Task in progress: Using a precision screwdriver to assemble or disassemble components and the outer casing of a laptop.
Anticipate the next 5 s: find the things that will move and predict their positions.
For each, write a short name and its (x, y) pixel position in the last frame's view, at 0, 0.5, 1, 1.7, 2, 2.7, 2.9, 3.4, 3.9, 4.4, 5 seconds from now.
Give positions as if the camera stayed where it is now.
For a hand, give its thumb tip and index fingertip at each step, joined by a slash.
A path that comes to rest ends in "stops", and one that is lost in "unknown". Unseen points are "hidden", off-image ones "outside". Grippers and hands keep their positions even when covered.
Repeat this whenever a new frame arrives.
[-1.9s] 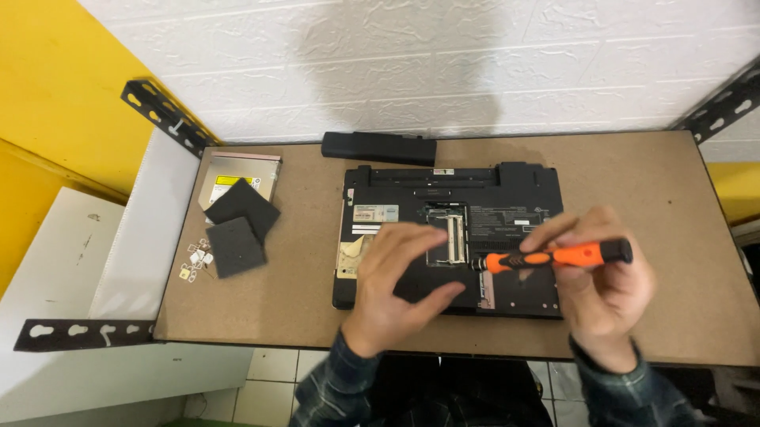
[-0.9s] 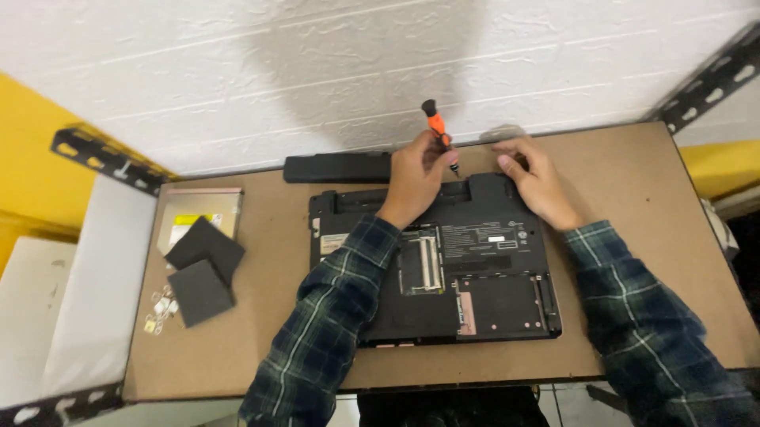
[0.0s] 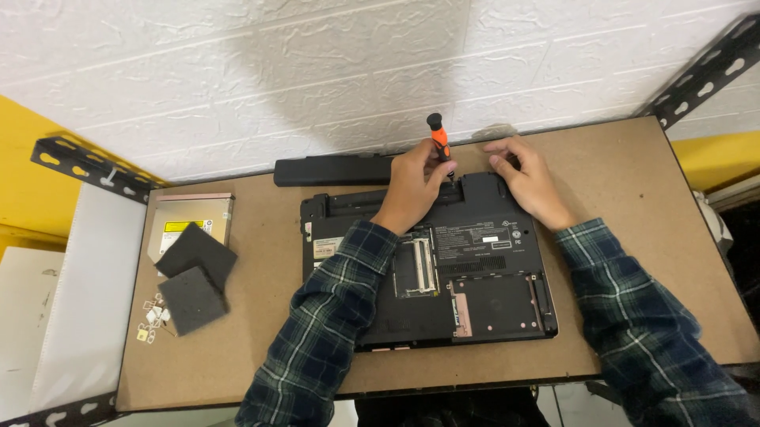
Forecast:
left hand: (458, 161)/(445, 158) (459, 163)/(449, 158) (456, 172)/(456, 162) (462, 171)/(452, 165) (463, 170)/(448, 170) (456, 176)/(451, 173) (465, 170)/(455, 164) (465, 168)/(455, 167) (466, 170)/(462, 159) (465, 170)/(462, 166) (471, 169)/(458, 153)
right hand: (491, 157)/(482, 147) (492, 158)/(484, 147) (449, 143)/(437, 127) (429, 151)/(426, 139) (424, 167)/(434, 140) (441, 151)/(430, 131) (436, 159)/(434, 127) (436, 167)/(437, 105) (436, 163)/(435, 94) (446, 153)/(439, 94) (443, 162)/(445, 97)

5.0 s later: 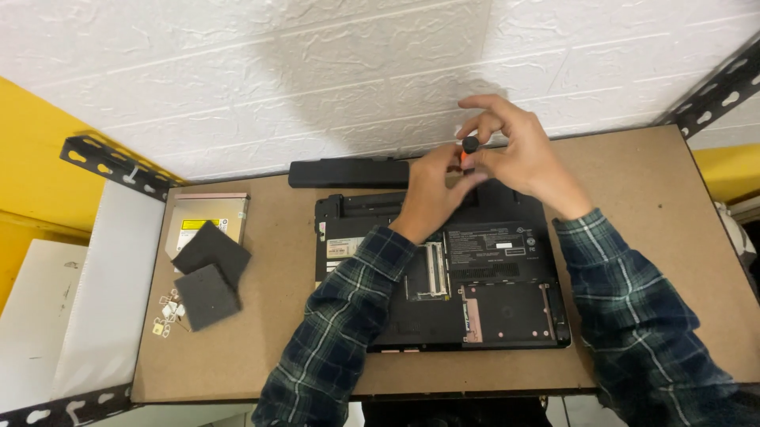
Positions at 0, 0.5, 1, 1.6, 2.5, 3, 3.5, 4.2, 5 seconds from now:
left hand: (485, 175)/(473, 158) (478, 176)/(466, 167) (479, 176)/(467, 171) (478, 175)/(470, 169) (481, 180)/(468, 168) (481, 176)/(467, 174) (479, 179)/(466, 180) (470, 174)/(473, 170) (489, 179)/(467, 172)
right hand: (458, 167)/(462, 103) (452, 172)/(459, 99) (451, 173)/(459, 99) (463, 159)/(458, 90) (460, 158)/(467, 96) (454, 170)/(460, 106) (455, 168)/(454, 114) (461, 164)/(467, 76) (465, 165)/(461, 102)

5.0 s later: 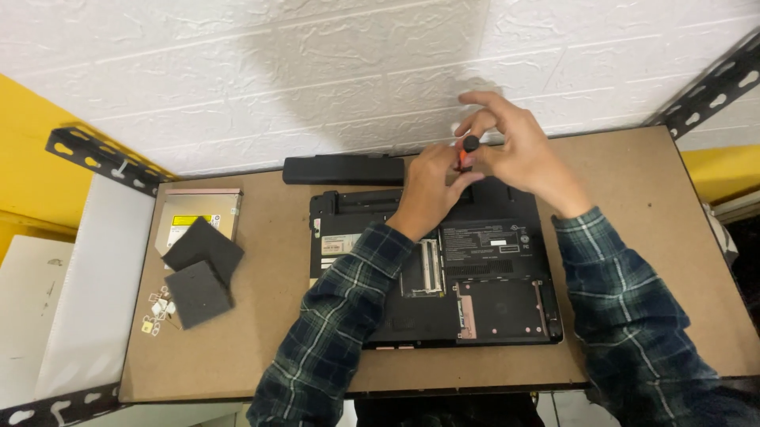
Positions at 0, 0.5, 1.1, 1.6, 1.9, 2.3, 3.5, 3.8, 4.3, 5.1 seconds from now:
orange and black precision screwdriver: (465, 155) (457, 158) (459, 157) (453, 157) (456, 153) (459, 153) (497, 182) (476, 195) (459, 215) (453, 222)
left hand: (485, 177)/(463, 169) (469, 175)/(466, 174) (473, 175)/(462, 172) (471, 175)/(462, 171) (473, 174)/(461, 169) (470, 174)/(462, 174) (295, 230)/(295, 215) (295, 219)/(299, 218) (383, 236)/(388, 232) (383, 241)/(387, 235)
right hand: (461, 162)/(458, 99) (454, 164)/(459, 81) (458, 156)/(455, 89) (457, 156)/(455, 81) (444, 166)/(461, 83) (441, 168)/(456, 94) (513, 185)/(508, 167) (493, 199)/(490, 186) (475, 217)/(471, 205) (466, 224)/(463, 212)

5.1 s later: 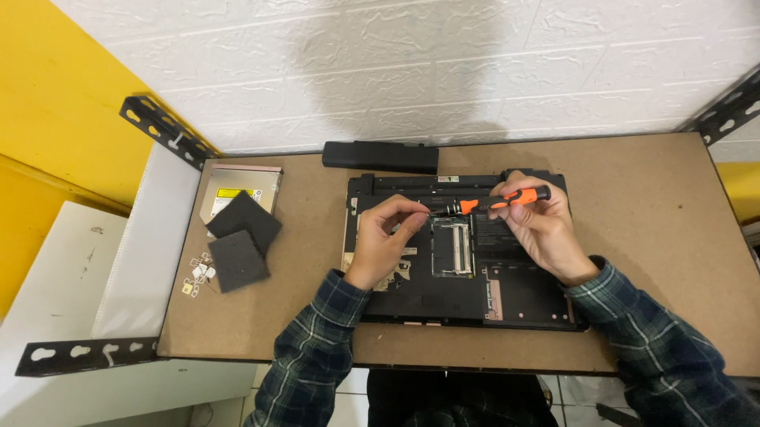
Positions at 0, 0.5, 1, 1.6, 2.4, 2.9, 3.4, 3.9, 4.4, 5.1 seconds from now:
orange and black precision screwdriver: (492, 203) (493, 205) (498, 201) (494, 205) (492, 211) (491, 209) (495, 220) (491, 276) (514, 277) (564, 302)
left hand: (425, 215)/(429, 210) (428, 218)/(430, 211) (425, 220)/(427, 212) (427, 222)/(423, 197) (425, 228)/(421, 200) (428, 229)/(426, 203) (437, 239)/(424, 205) (471, 266)/(473, 254) (542, 297)/(536, 274) (592, 319)/(586, 309)
right hand: (505, 205)/(502, 194) (504, 208)/(502, 195) (511, 204)/(506, 193) (507, 208)/(502, 195) (499, 215)/(493, 203) (502, 210)/(498, 198) (501, 229)/(496, 208) (479, 288)/(467, 249) (576, 348)/(587, 298) (576, 337)/(589, 297)

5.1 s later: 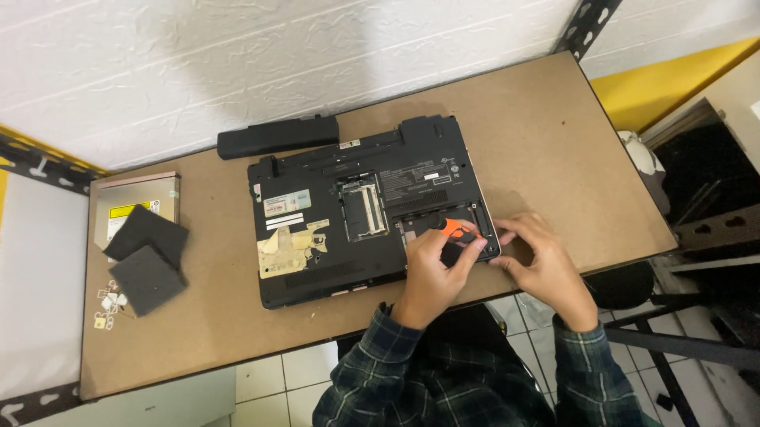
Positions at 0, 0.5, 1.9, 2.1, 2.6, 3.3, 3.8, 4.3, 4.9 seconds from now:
orange and black precision screwdriver: (458, 231) (471, 233) (503, 229) (504, 228) (508, 230) (468, 216) (455, 221) (448, 224) (447, 225)
left hand: (484, 240)/(477, 232) (493, 242)/(486, 232) (508, 247)/(503, 237) (506, 248)/(502, 237) (510, 248)/(507, 232) (491, 233)/(491, 217) (485, 234)/(481, 217) stops
right hand: (488, 262)/(491, 223) (489, 263)/(491, 223) (507, 229)/(485, 215) (511, 226)/(488, 213) (515, 229)/(490, 217) (495, 247)/(489, 228) (500, 237)/(508, 216) (502, 234)/(512, 213) (503, 237)/(520, 214)

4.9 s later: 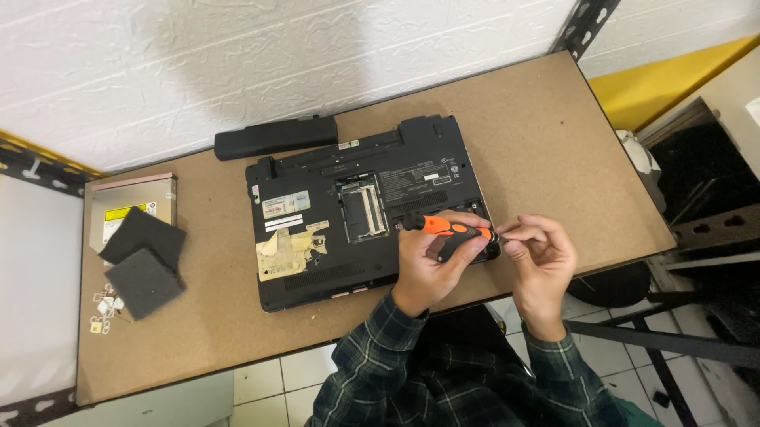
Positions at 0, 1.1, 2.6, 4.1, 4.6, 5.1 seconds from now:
orange and black precision screwdriver: (450, 227) (475, 224) (495, 232) (505, 230) (497, 229) (505, 224)
left hand: (488, 239)/(481, 221) (500, 240)/(473, 242) (508, 244)/(497, 240) (508, 250)/(505, 249) (496, 250)/(499, 246) (501, 246)/(498, 249)
right hand: (505, 238)/(521, 214) (528, 239)/(542, 208) (492, 234)/(472, 213) (502, 230)/(507, 176) (506, 225)/(511, 169) (504, 222)/(507, 171)

